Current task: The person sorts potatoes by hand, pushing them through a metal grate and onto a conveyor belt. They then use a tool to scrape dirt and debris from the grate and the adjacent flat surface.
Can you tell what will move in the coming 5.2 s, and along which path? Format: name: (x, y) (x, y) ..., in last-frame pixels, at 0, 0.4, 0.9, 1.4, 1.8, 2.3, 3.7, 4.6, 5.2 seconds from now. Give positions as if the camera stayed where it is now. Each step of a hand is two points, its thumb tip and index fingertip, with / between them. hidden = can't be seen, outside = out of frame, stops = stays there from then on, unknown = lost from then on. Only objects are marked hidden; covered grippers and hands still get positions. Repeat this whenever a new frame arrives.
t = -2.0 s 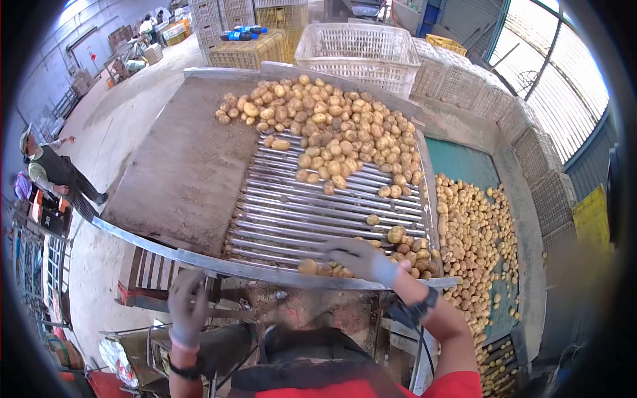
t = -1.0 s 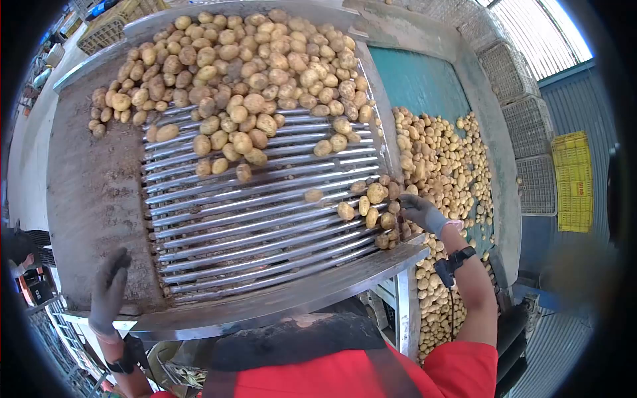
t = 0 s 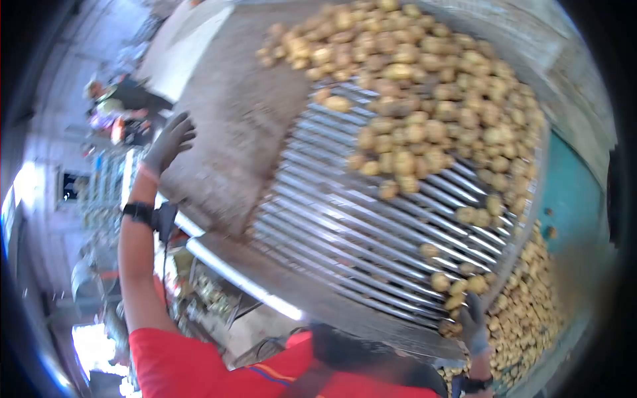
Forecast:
large pile of potatoes: (428, 99) (444, 93) (452, 91) (434, 70) (413, 67) (440, 77) (410, 37) (446, 55) (492, 65)
left hand: (185, 121)/(189, 114) (378, 125)/(366, 94) (517, 207)/(515, 169) (295, 64)/(267, 47) (260, 39)/(263, 39) (371, 38)/(387, 44) (237, 140)/(218, 120) (233, 147)/(220, 125) (232, 147)/(221, 123)
right hand: (462, 311)/(468, 295) (374, 258)/(366, 230) (471, 239)/(471, 225) (541, 206)/(555, 192) (356, 140)/(352, 114) (365, 113)/(361, 96) (445, 68)/(444, 39) (397, 38)/(391, 27) (391, 20)/(391, 11)

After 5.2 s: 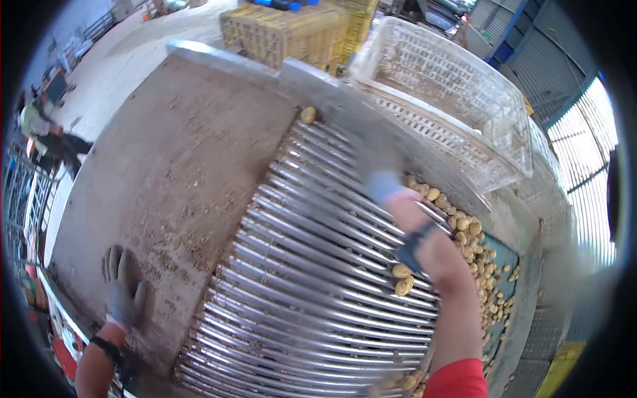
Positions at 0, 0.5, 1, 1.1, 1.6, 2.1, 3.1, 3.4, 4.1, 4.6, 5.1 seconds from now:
curved scraping knife: hidden hidden hidden hidden hidden hidden hidden hidden (156, 382) (136, 360) (119, 337)
large pile of potatoes: (453, 224) (475, 273) (439, 394) stops
left hand: (138, 286)/(122, 251) (140, 281)/(123, 251) (166, 292)/(163, 266) (231, 333)/(212, 299) outside/(101, 390) outside outside outside outside outside/(125, 391) outside/(116, 389)
right hand: (353, 146)/(355, 132) (416, 189)/(412, 179) (414, 264)/(416, 249) (421, 272)/(422, 258) (444, 324)/(453, 313) outside outside outside (154, 383)/(149, 370) (150, 359)/(146, 350) (146, 362)/(140, 352)

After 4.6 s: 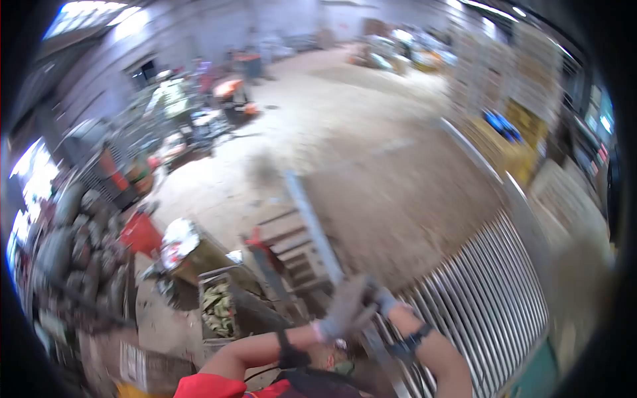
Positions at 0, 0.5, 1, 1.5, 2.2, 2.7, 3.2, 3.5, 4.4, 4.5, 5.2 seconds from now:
curved scraping knife: (355, 277) (349, 257) (467, 367) outside (537, 364) (538, 357) (538, 354) (538, 357) (539, 351) (545, 349) (535, 344)
left hand: (370, 305)/(370, 278) (363, 296)/(363, 272) (382, 322)/(405, 287) (472, 346)/(479, 322) (474, 345)/(485, 324) stops
right hand: (356, 286)/(351, 280) (356, 284)/(351, 277) (457, 394)/(463, 374) outside (540, 368)/(535, 369) (543, 362)/(537, 364) (542, 357)/(538, 357) (541, 363)/(540, 357) (538, 358)/(540, 350) (543, 360)/(544, 355) (537, 343)/(530, 354)

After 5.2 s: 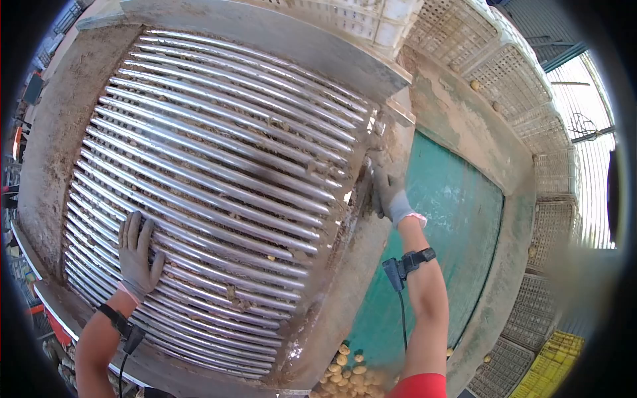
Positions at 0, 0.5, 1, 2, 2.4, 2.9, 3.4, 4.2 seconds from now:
curved scraping knife: (374, 168) (305, 304) (380, 136) (331, 270) (310, 377) (310, 317) (337, 338) (284, 387)
left hand: (156, 254)/(147, 220) (155, 252)/(146, 220) (154, 251)/(146, 219) (154, 247)/(148, 221) (198, 277)/(200, 251) (241, 384)/(262, 371) (262, 386)/(281, 375) (150, 369)/(144, 347)
right hand: (375, 167)/(374, 188) (312, 321)/(315, 307) (382, 150)/(381, 168) (332, 288)/(337, 280) (306, 382)/(309, 376) (316, 333)/(321, 324) (345, 354)/(349, 351) outside/(313, 396)

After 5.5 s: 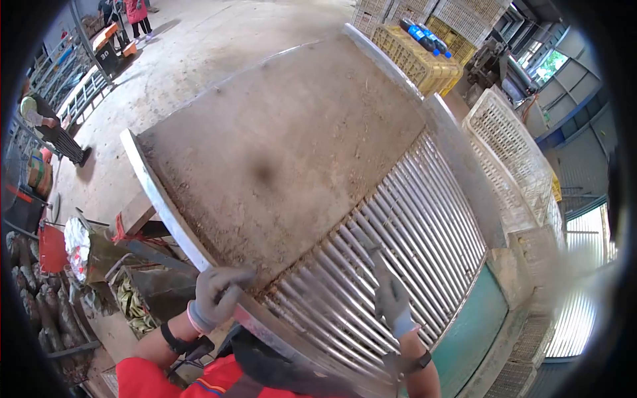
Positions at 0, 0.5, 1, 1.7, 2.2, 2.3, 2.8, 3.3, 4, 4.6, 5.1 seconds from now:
curved scraping knife: (376, 259) (371, 191) (373, 156) (369, 157) (372, 161) (371, 153) (385, 166) (391, 173) (365, 182) (402, 157) (396, 169)
left hand: (234, 287)/(248, 274) (235, 295)/(250, 291) (241, 300)/(253, 292) (241, 309)/(255, 299) (241, 300)/(257, 295) (241, 299)/(258, 292) (243, 299)/(258, 293) (243, 294)/(253, 294) (240, 296)/(250, 294) (237, 289)/(253, 285) (239, 288)/(248, 290)
right hand: (382, 278)/(374, 276) (374, 202)/(363, 215) (367, 163)/(359, 173) (366, 158)/(363, 175) (364, 184)/(368, 168) (361, 177)/(366, 172) (383, 165)/(388, 175) (385, 192)/(391, 168) (375, 190)/(372, 183) (406, 157)/(410, 156) (395, 163)/(398, 181)

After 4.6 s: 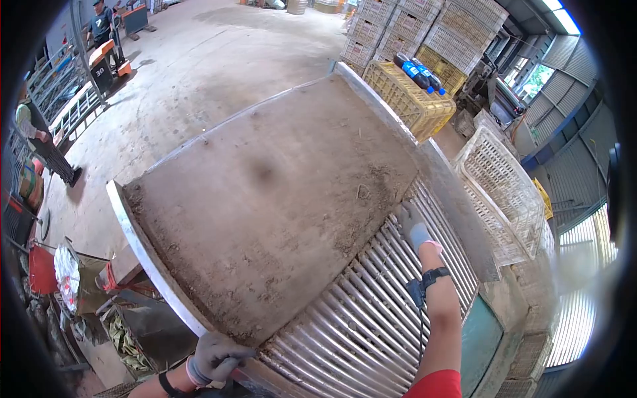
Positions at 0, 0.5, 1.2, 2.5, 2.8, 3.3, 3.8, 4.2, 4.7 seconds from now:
curved scraping knife: (395, 207) (389, 220) (397, 195) (339, 243) (367, 173) (334, 238) (328, 207) (373, 196) (303, 265)
right hand: (399, 208)/(403, 205) (387, 216)/(391, 232) (393, 192)/(398, 203) (348, 240)/(351, 237) (364, 187)/(367, 188) (338, 242)/(343, 234) (328, 215)/(331, 213) (371, 213)/(369, 201) (310, 280)/(315, 272)

